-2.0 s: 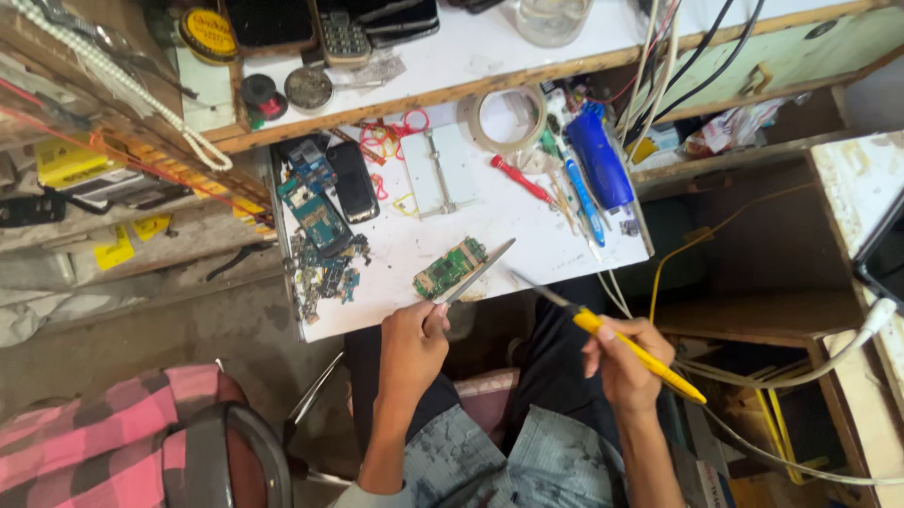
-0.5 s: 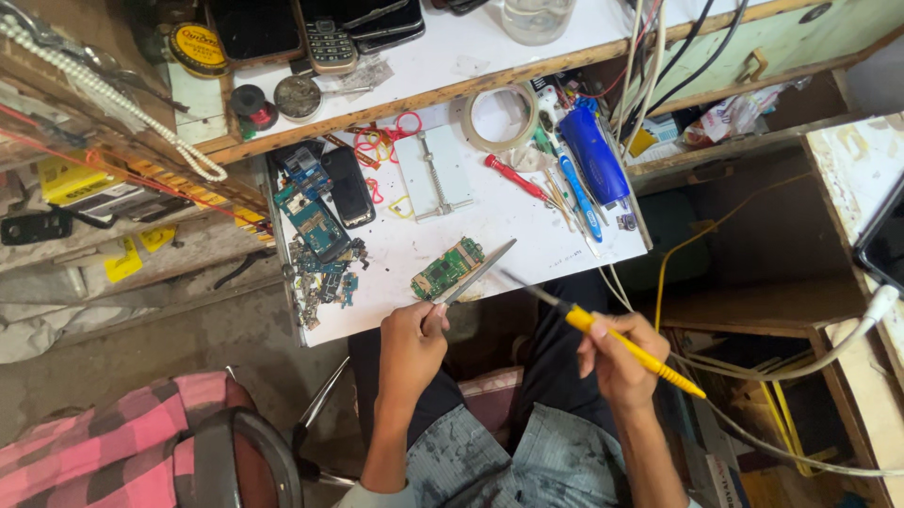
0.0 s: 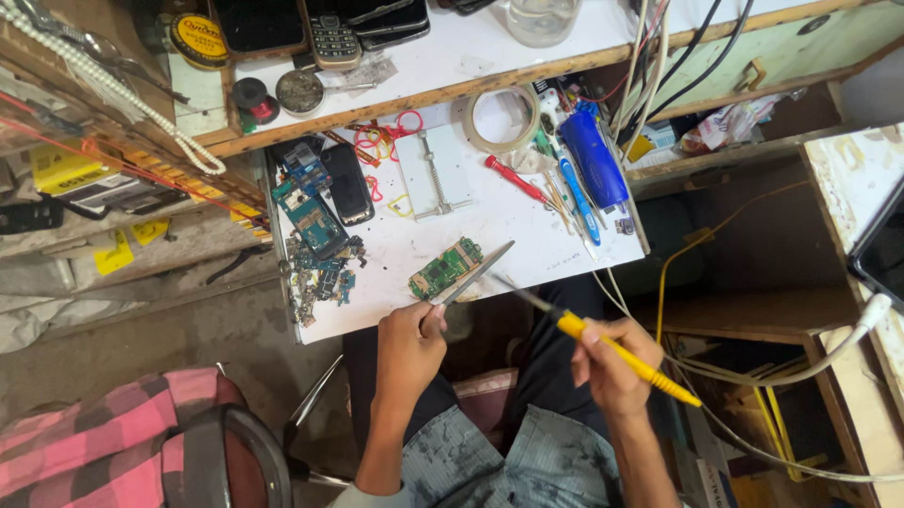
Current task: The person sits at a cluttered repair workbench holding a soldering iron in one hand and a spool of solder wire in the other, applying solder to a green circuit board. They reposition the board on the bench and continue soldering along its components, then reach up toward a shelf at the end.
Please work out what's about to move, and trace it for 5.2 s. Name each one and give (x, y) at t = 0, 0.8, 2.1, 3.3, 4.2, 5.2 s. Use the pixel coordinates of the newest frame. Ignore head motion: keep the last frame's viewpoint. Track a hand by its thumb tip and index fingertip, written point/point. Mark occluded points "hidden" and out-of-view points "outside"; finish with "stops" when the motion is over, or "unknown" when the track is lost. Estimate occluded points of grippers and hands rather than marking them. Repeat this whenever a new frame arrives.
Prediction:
yellow soldering iron: (588, 333) (599, 325) (600, 320) (585, 335) (572, 348) (661, 333)
right hand: (596, 333)/(595, 339) (606, 328)/(599, 331) (607, 318)/(604, 322) (594, 327)/(589, 332) (577, 344)/(575, 346) (664, 308)/(662, 333)

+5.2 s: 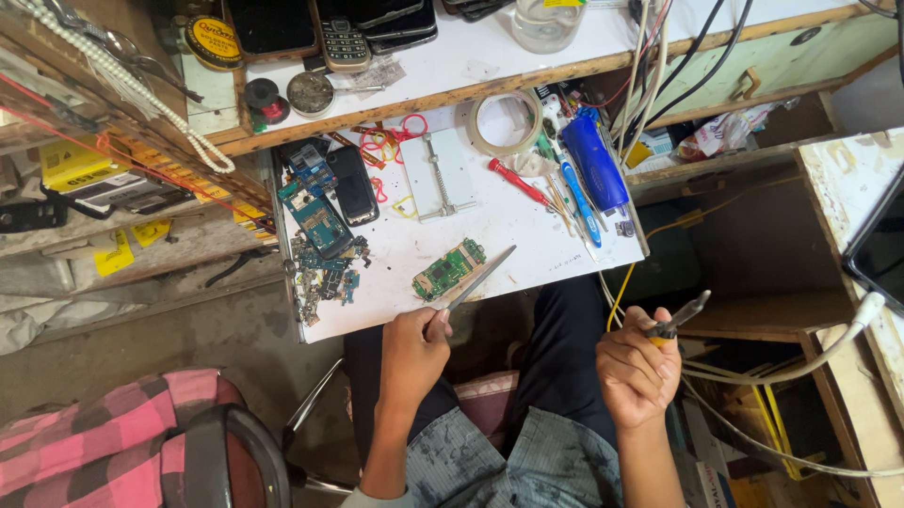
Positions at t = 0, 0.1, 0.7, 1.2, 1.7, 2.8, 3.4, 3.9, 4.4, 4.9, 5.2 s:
yellow soldering iron: (661, 333) (660, 331) (633, 317) (598, 313) (590, 340) (607, 309) (604, 313) (584, 342) (587, 340) (605, 336) (592, 339)
right hand: (664, 309)/(662, 333) (664, 307)/(662, 331) (650, 299)/(632, 317) (660, 314)/(606, 305) (618, 327)/(586, 324) (650, 302)/(609, 304) (645, 299)/(606, 305) (599, 337)/(578, 326) (600, 335)/(579, 328) (635, 325)/(602, 323) (612, 320)/(586, 324)

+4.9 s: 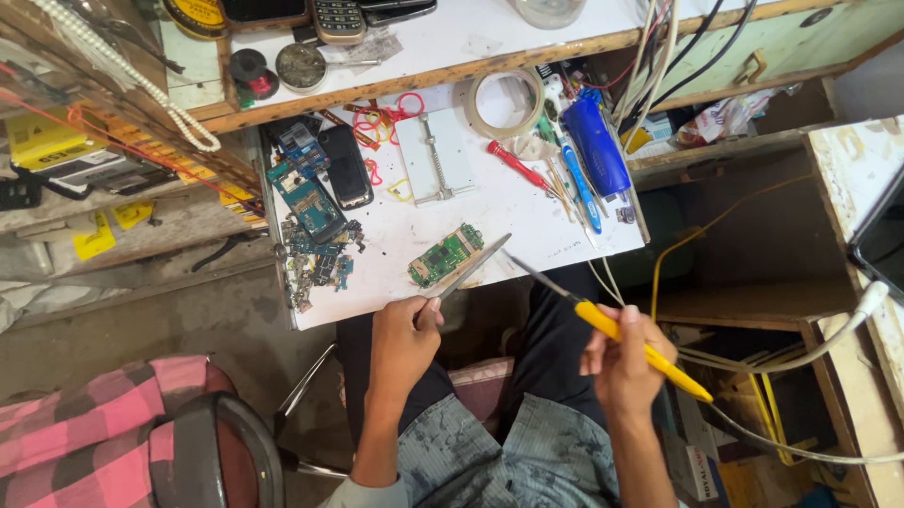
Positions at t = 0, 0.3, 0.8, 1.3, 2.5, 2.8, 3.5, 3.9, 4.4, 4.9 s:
yellow soldering iron: (602, 323) (590, 327) (600, 320) (602, 309) (598, 318) (578, 335) (589, 326) (638, 281) (640, 283) (654, 293)
flat metal file: (465, 272) (466, 271) (465, 271) (465, 271) (466, 274) (466, 274) (464, 275) (294, 250) (280, 257) (290, 255)
left hand: (435, 301)/(433, 320) (435, 302)/(432, 319) (433, 303)/(431, 315) (434, 303)/(431, 315) (434, 304)/(433, 323) (435, 300)/(435, 318) (435, 299)/(435, 317) (294, 301)/(315, 316) (283, 289)/(300, 299) (316, 291)/(296, 293)
right hand: (632, 312)/(599, 310) (610, 307)/(583, 312) (615, 299)/(589, 303) (620, 294)/(591, 301) (618, 308)/(591, 312) (597, 315)/(572, 322) (609, 308)/(585, 312) (700, 282)/(654, 277) (696, 282)/(654, 281) (691, 280)/(666, 314)

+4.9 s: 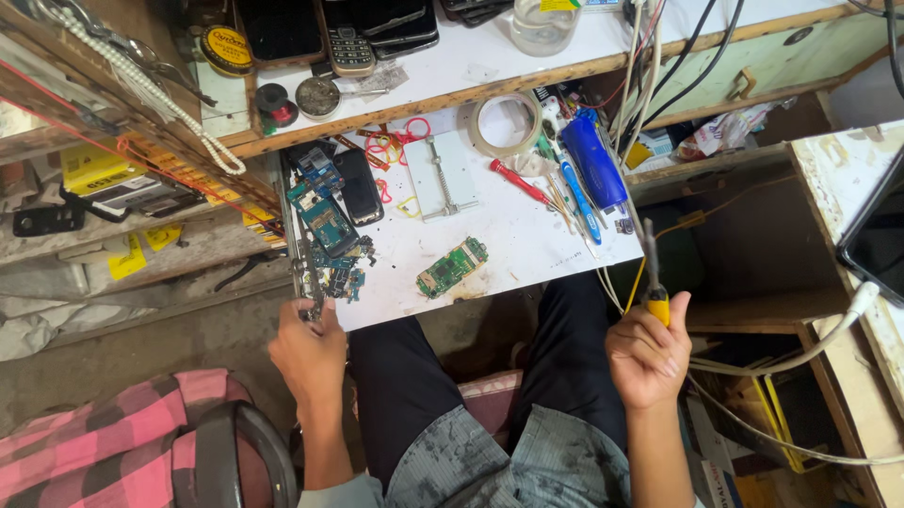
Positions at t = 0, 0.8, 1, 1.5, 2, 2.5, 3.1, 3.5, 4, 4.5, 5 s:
yellow soldering iron: (657, 302) (661, 303) (661, 302) (640, 317) (627, 316) (631, 325) (593, 327) (577, 337) (575, 340) (580, 336) (582, 333)
blue spool of solder wire: hidden hidden hidden hidden hidden (325, 178) (374, 280) (408, 284) (410, 283) (420, 283) (432, 287)
left hand: (330, 304)/(311, 306) (310, 289)/(303, 303) (346, 230)/(343, 209) (359, 120)/(352, 109) (348, 118)/(332, 101) (349, 180)/(317, 148) (394, 294)/(354, 260) (427, 298)/(389, 263) (428, 294)/(392, 262) (438, 297)/(403, 261) (449, 300)/(416, 263)
right hand: (694, 288)/(669, 322) (695, 293)/(668, 312) (699, 294)/(673, 337) (681, 307)/(651, 312) (665, 305)/(638, 309) (668, 312)/(642, 317) (638, 329)/(614, 326) (615, 350)/(585, 321) (611, 352)/(582, 322) (616, 350)/(586, 321) (617, 346)/(587, 317)

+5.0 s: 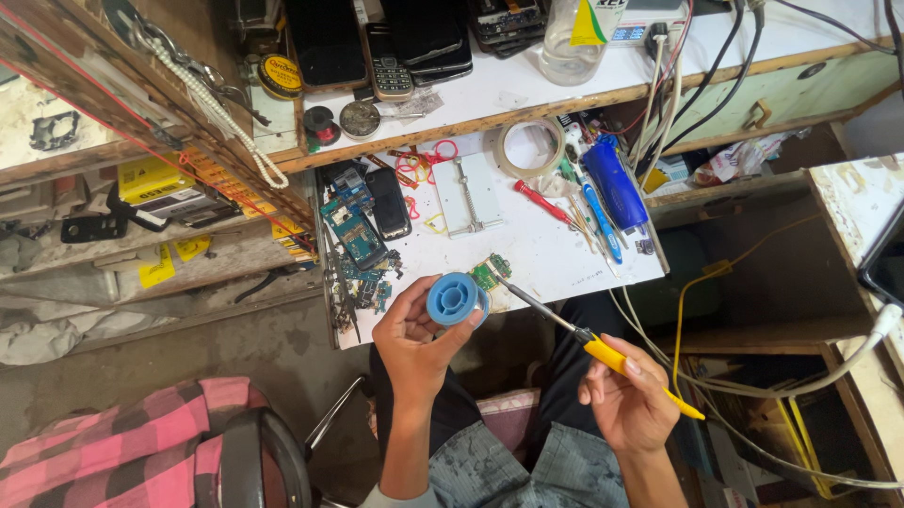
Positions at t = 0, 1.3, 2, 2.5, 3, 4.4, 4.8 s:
yellow soldering iron: (602, 351) (595, 323) (589, 326) (587, 325) (592, 326) (612, 362) (607, 356)
blue spool of solder wire: (456, 301) (522, 354) (519, 353) (518, 356) (518, 352) (446, 305) (449, 310)
left hand: (473, 313)/(441, 277) (536, 382)/(521, 326) (531, 381)/(517, 327) (529, 384)/(517, 328) (531, 379)/(516, 325) (469, 317)/(430, 283) (472, 322)/(431, 288)
right hand: (637, 365)/(607, 335) (571, 356)/(575, 342) (569, 362)/(571, 344) (573, 354)/(571, 345) (574, 351)/(575, 349) (652, 374)/(625, 353) (646, 360)/(614, 349)

